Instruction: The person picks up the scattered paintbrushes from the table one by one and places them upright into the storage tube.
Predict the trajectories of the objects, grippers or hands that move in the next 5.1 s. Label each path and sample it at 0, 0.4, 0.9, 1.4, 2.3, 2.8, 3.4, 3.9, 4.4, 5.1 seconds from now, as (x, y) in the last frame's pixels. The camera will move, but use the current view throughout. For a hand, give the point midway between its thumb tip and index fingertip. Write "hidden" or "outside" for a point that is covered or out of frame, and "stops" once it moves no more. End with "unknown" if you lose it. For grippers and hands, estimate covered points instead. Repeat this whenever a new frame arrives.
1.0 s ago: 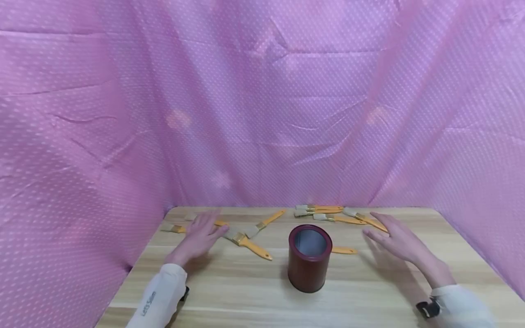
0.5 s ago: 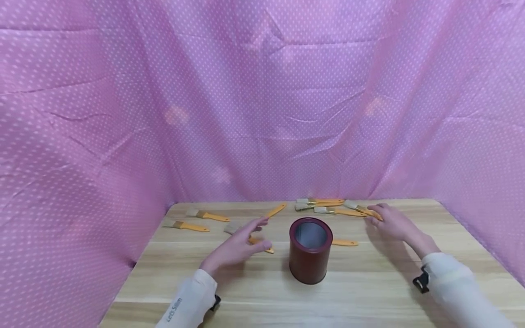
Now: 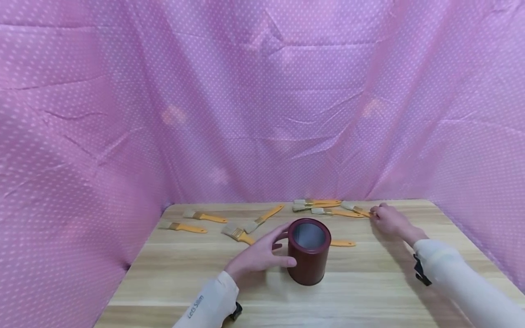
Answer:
orange-handled paintbrush: (361, 211) (361, 211) (360, 210) (364, 206) (345, 200) (332, 192) (313, 205) (304, 243) stops
right hand: (366, 215) (365, 217) (365, 220) (364, 215) (345, 211) (330, 204) (305, 217) (308, 219) (330, 209) (330, 208)

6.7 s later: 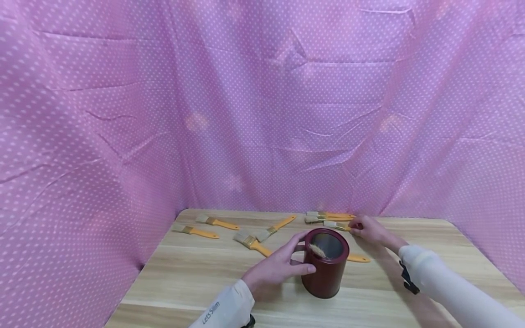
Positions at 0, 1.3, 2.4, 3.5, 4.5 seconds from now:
orange-handled paintbrush: (346, 228) (352, 230) (354, 223) (330, 210) (323, 245)
right hand: (345, 229) (350, 231) (349, 224) (325, 216) (326, 228)

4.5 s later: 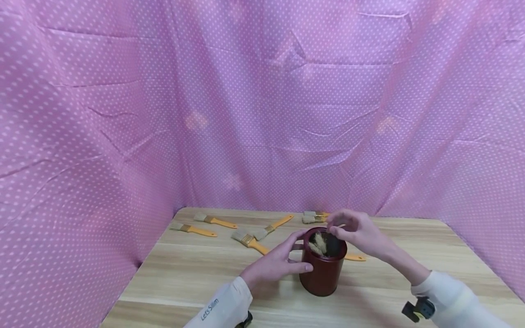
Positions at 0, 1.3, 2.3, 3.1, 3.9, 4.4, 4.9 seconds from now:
dark red cylindrical storage tube: (323, 261) (320, 260) (320, 261) (319, 261) (311, 254) (299, 244) (289, 235)
orange-handled paintbrush: (317, 251) (317, 251) (317, 251) (317, 251) (307, 243) (295, 233) (285, 224)
orange-handled paintbrush: (322, 244) (322, 244) (322, 244) (322, 244) (311, 237) (298, 227) (289, 219)
orange-handled paintbrush: (321, 214) (321, 214) (345, 219) (349, 221) (351, 211) (337, 203) (318, 189)
left hand: (307, 247) (303, 246) (304, 247) (304, 247) (296, 239) (284, 231) (275, 224)
right hand: (325, 227) (328, 215) (351, 221) (354, 225) (355, 219) (337, 211) (315, 198)

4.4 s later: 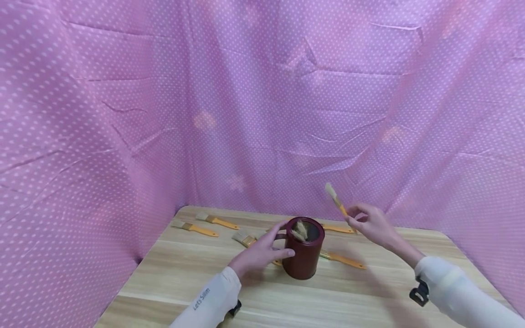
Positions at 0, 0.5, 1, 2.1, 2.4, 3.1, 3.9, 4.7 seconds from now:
dark red cylindrical storage tube: (303, 248) (293, 239) (290, 236) stops
orange-handled paintbrush: (299, 237) (289, 227) (284, 223) stops
orange-handled paintbrush: (303, 231) (294, 223) (285, 218) stops
orange-handled paintbrush: (342, 209) (324, 194) (301, 197) (293, 219) (295, 214) (298, 223) stops
left hand: (288, 234) (279, 227) stops
right hand: (341, 217) (321, 203) (295, 207) (286, 221) (288, 218) (309, 216) (326, 225) (325, 231)

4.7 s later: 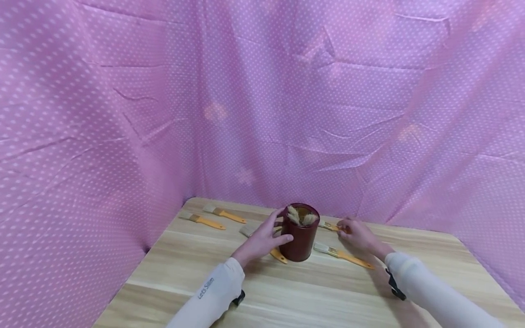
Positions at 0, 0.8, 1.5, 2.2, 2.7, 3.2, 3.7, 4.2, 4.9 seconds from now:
orange-handled paintbrush: (336, 229) (335, 223) (332, 192) (310, 193) (294, 209) stops
right hand: (334, 230) (335, 225) (328, 199) (304, 197) (301, 199) (322, 211) (327, 250) (333, 259) (338, 257)

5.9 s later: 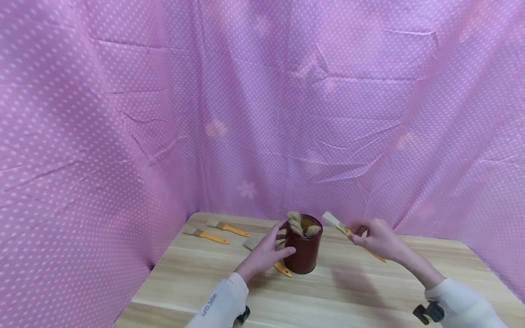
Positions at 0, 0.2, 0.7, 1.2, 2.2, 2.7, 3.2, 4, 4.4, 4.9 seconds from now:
dark red cylindrical storage tube: (303, 244) (303, 244) (303, 244) (302, 244) (302, 245) (303, 246) (319, 250) (342, 251) (345, 252) (347, 253)
orange-handled paintbrush: (312, 231) (312, 231) (312, 231) (312, 231) (312, 231) (312, 231) (331, 236) (355, 238) (359, 238) (360, 239)
orange-handled paintbrush: (295, 220) (295, 220) (295, 220) (295, 220) (295, 220) (295, 220) (312, 224) (335, 223) (339, 224) (340, 224)
orange-handled paintbrush: (353, 236) (344, 224) (325, 195) (307, 196) (302, 219) (302, 219) (319, 223) (343, 223) (347, 223) (349, 224)
left hand: (286, 232) (287, 231) (287, 232) (287, 232) (287, 232) (289, 233) (294, 238) (274, 225) (227, 221) (210, 239)
right hand: (343, 236) (335, 224) (322, 192) (304, 194) (313, 220) (307, 232) (324, 237) (349, 237) (353, 237) (354, 239)

